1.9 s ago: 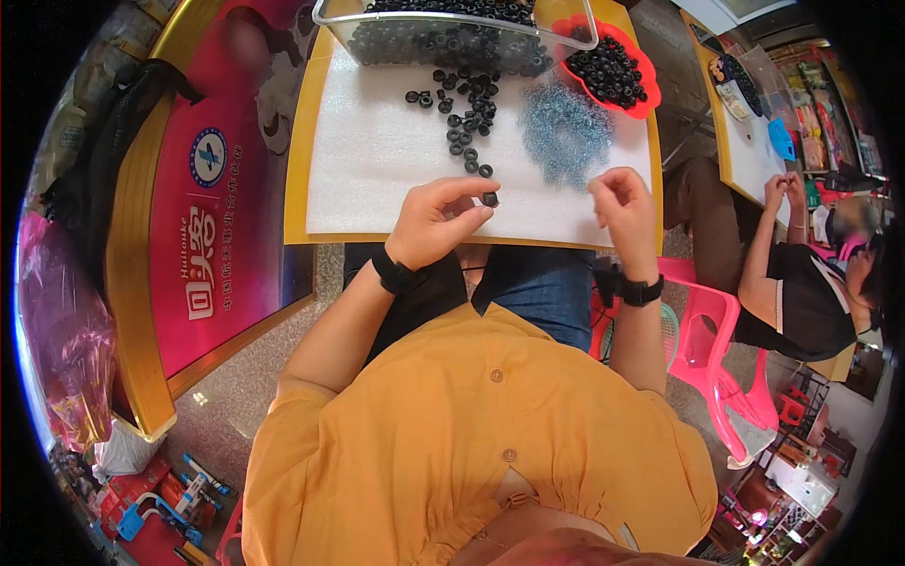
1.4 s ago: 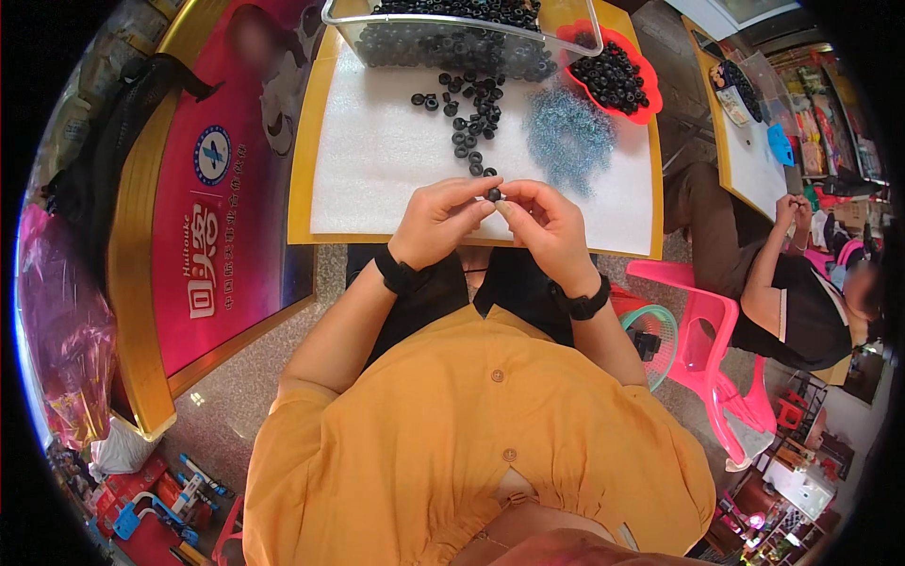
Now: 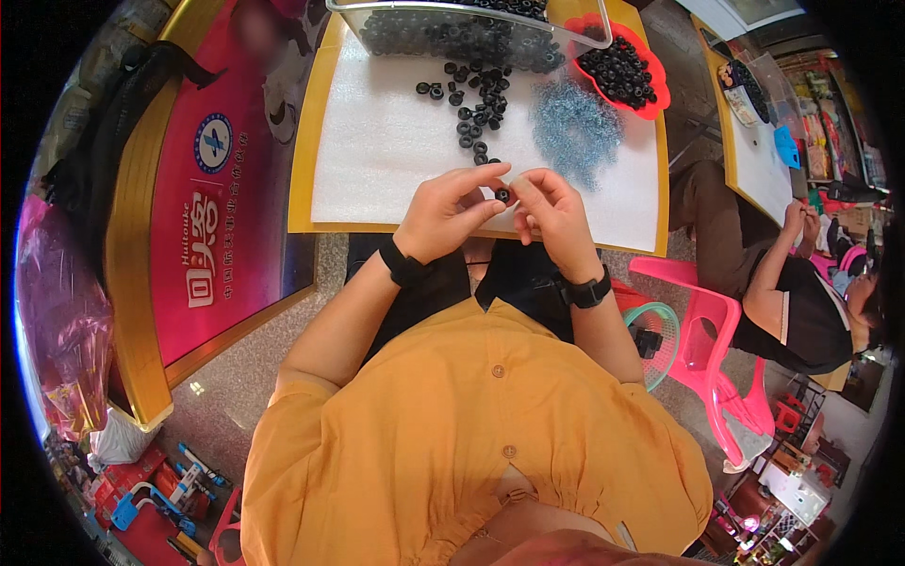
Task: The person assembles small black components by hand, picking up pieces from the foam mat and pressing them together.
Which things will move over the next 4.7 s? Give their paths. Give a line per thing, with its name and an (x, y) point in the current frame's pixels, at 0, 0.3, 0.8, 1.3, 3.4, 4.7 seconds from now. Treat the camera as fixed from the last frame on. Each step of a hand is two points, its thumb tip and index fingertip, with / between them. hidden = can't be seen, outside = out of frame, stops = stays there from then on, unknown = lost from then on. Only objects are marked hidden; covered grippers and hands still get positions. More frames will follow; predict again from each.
black plastic ring housing: (502, 195) (497, 195) (492, 178) (495, 180) (494, 188) (500, 202)
small black plastic insert: hidden hidden hidden hidden (549, 202) (511, 201)
left hand: (496, 207)/(505, 166) (496, 202)/(505, 179) (490, 192)/(492, 168) (493, 194)/(495, 170) (489, 202)/(493, 178) (497, 211)/(504, 190)
right hand: (522, 181)/(515, 184) (511, 189)/(515, 190) (516, 120)/(514, 116) (503, 118)/(493, 108) (547, 211)/(549, 193) (518, 210)/(517, 198)

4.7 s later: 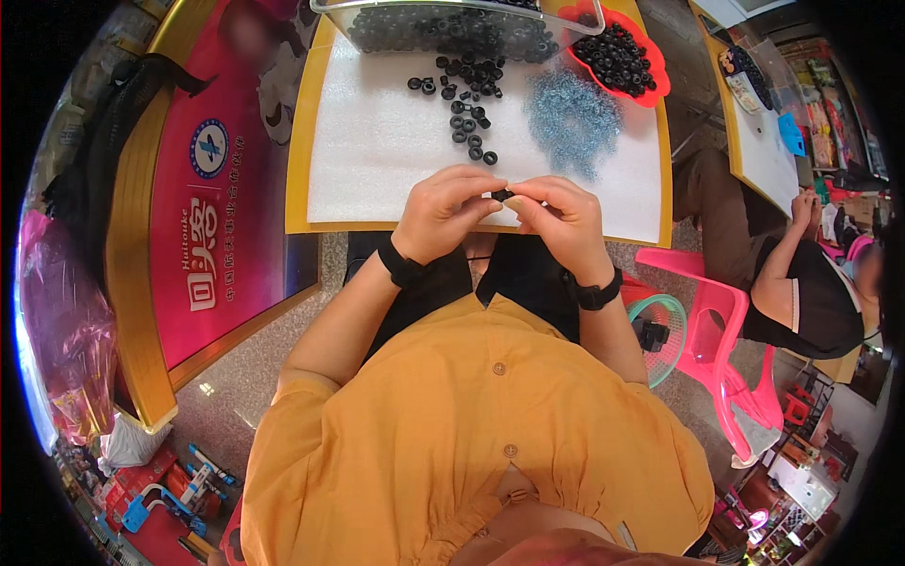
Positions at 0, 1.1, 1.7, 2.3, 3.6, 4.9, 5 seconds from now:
black plastic ring housing: (498, 195) (500, 188) (501, 197) (500, 192) (498, 191) (552, 166) (552, 168)
small black plastic insert: (509, 194) (507, 188) (508, 198) (509, 190) (517, 193) (561, 168) (561, 168)
left hand: (495, 205)/(501, 183) (495, 197)/(503, 174) (496, 206)/(509, 184) (497, 202)/(507, 181) (494, 203)/(501, 179) (547, 182)/(552, 147) (541, 182)/(551, 151)
right hand: (516, 203)/(514, 190) (519, 187)/(513, 183) (512, 195)/(500, 195) (514, 192)/(509, 176) (517, 204)/(512, 181) (576, 174)/(565, 157) (577, 174)/(566, 158)

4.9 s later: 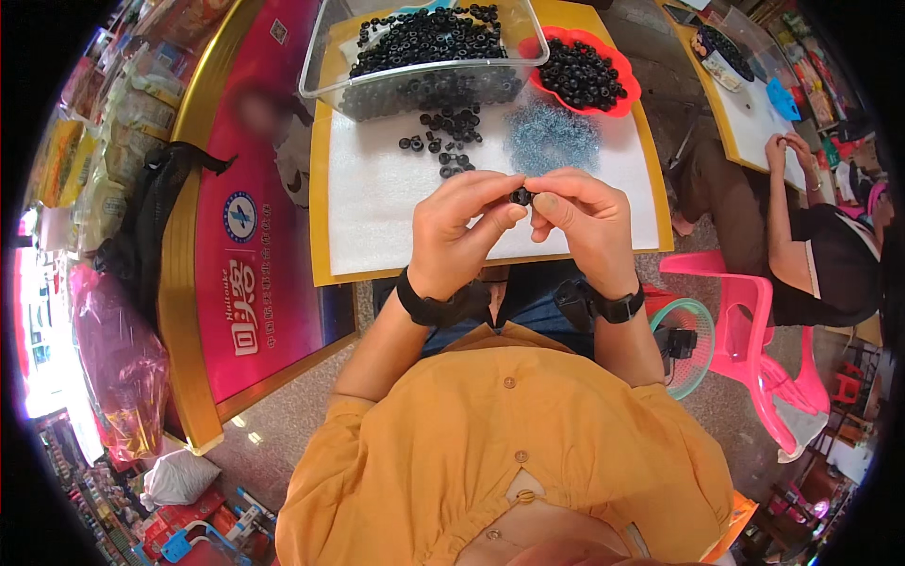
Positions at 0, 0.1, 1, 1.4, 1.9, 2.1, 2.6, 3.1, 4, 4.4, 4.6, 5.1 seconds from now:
black plastic ring housing: (520, 197) (522, 198) (529, 215) (528, 213) (529, 202) hidden hidden hidden hidden hidden hidden hidden
small black plastic insert: (529, 197) (530, 197) (536, 215) (533, 213) (534, 202) hidden hidden hidden hidden hidden hidden hidden
left hand: (521, 212)/(517, 180) (516, 213)/(519, 183) (526, 231)/(528, 199) (530, 226)/(531, 197) (528, 215)/(528, 188) (502, 188)/(504, 171) (484, 191)/(483, 180) (445, 161)/(447, 155) (519, 207)/(520, 185) (519, 205)/(524, 180) (516, 202)/(521, 177) (530, 209)/(532, 189)
right hand: (542, 200)/(530, 186) (543, 199)/(531, 187) (547, 201)/(521, 207) (541, 200)/(523, 209) (543, 190)/(528, 195) (579, 125)/(583, 119) (584, 74)/(588, 59) (497, 176)/(491, 168) (540, 194)/(528, 202) (595, 181)/(590, 172) (591, 181)/(590, 173) (554, 194)/(542, 186)

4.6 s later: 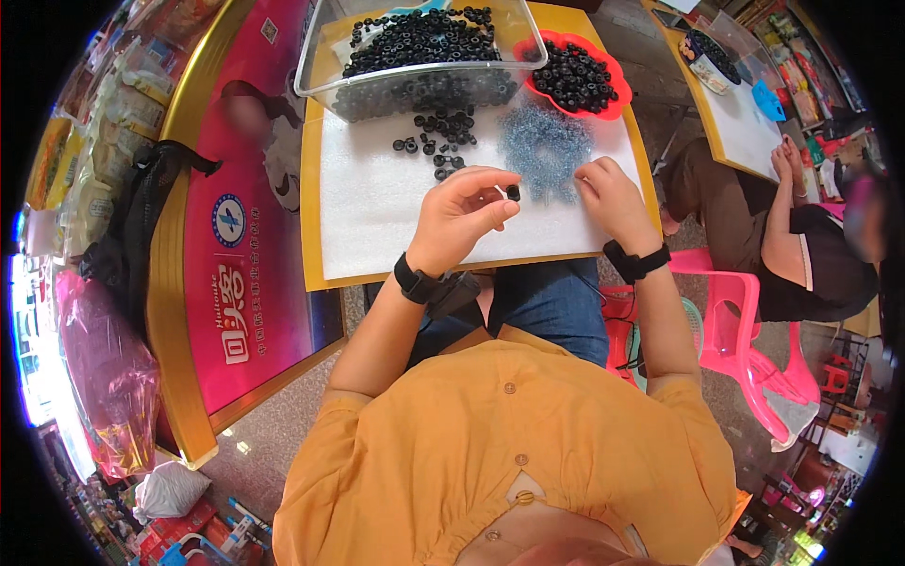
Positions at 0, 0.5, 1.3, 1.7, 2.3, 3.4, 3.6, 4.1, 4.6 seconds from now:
black plastic ring housing: (513, 192) (524, 199) (455, 148) (432, 138) (503, 192) (521, 210) stops
small black plastic insert: hidden hidden hidden hidden (535, 187) (549, 217) (547, 215) (547, 213) (539, 212)
left hand: (512, 204)/(517, 180) (526, 212)/(527, 191) (457, 161)/(459, 144) (432, 147)/(432, 129) (499, 201)/(510, 182) (514, 225)/(525, 203) (514, 227)/(525, 204) (522, 224)/(528, 196) (522, 224)/(532, 198)
right hand: (582, 183)/(581, 175) (550, 197)/(538, 188) (502, 152)/(497, 145) (477, 141)/(482, 133) (535, 196)/(527, 176) (546, 230)/(549, 205) stops

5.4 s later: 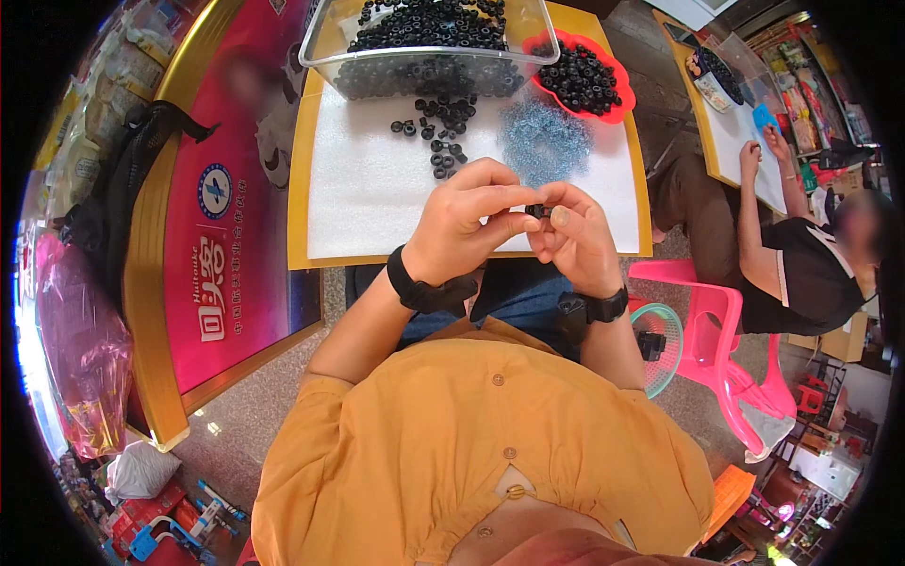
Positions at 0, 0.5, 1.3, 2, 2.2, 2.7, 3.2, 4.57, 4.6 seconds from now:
left hand: (531, 224)/(540, 195) (530, 231)/(538, 204) (512, 194)/(521, 172) (429, 129)/(436, 118) (430, 131)/(438, 118) (496, 181)/(498, 158) (498, 186)/(505, 169) stops
right hand: (557, 206)/(538, 192) (545, 208)/(531, 211) (575, 134)/(575, 137) (483, 116)/(477, 103) (481, 120)/(487, 113) (512, 166)/(501, 180) (591, 166)/(595, 162) (599, 176)/(600, 173) (601, 176)/(602, 176)

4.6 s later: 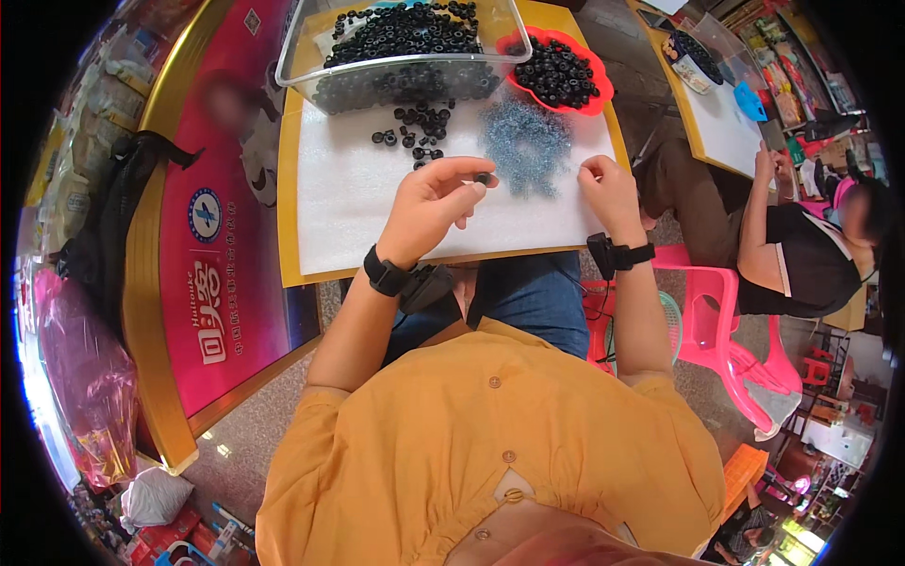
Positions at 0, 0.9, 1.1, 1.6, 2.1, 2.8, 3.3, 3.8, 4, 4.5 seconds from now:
black plastic ring housing: (482, 178) (498, 197) (504, 199) (411, 137) (390, 129) (514, 203) (516, 207) (518, 209) stops
small black plastic insert: hidden hidden hidden hidden hidden (546, 200) (547, 209) (543, 211) (538, 213) (533, 215)
left hand: (478, 188)/(491, 168) (501, 207)/(499, 189) (507, 211)/(505, 190) (412, 148)/(408, 131) (392, 139)/(388, 125) (511, 216)/(513, 195) (515, 221)/(515, 197) (515, 223)/(515, 200) stops
right hand: (584, 169)/(585, 168) (514, 198)/(509, 194) (515, 194)/(512, 182) (447, 140)/(446, 136) (439, 135)/(428, 130) (545, 211)/(546, 192) (541, 222)/(550, 205) (536, 226)/(547, 206) (533, 229)/(544, 208) (528, 232)/(539, 213)

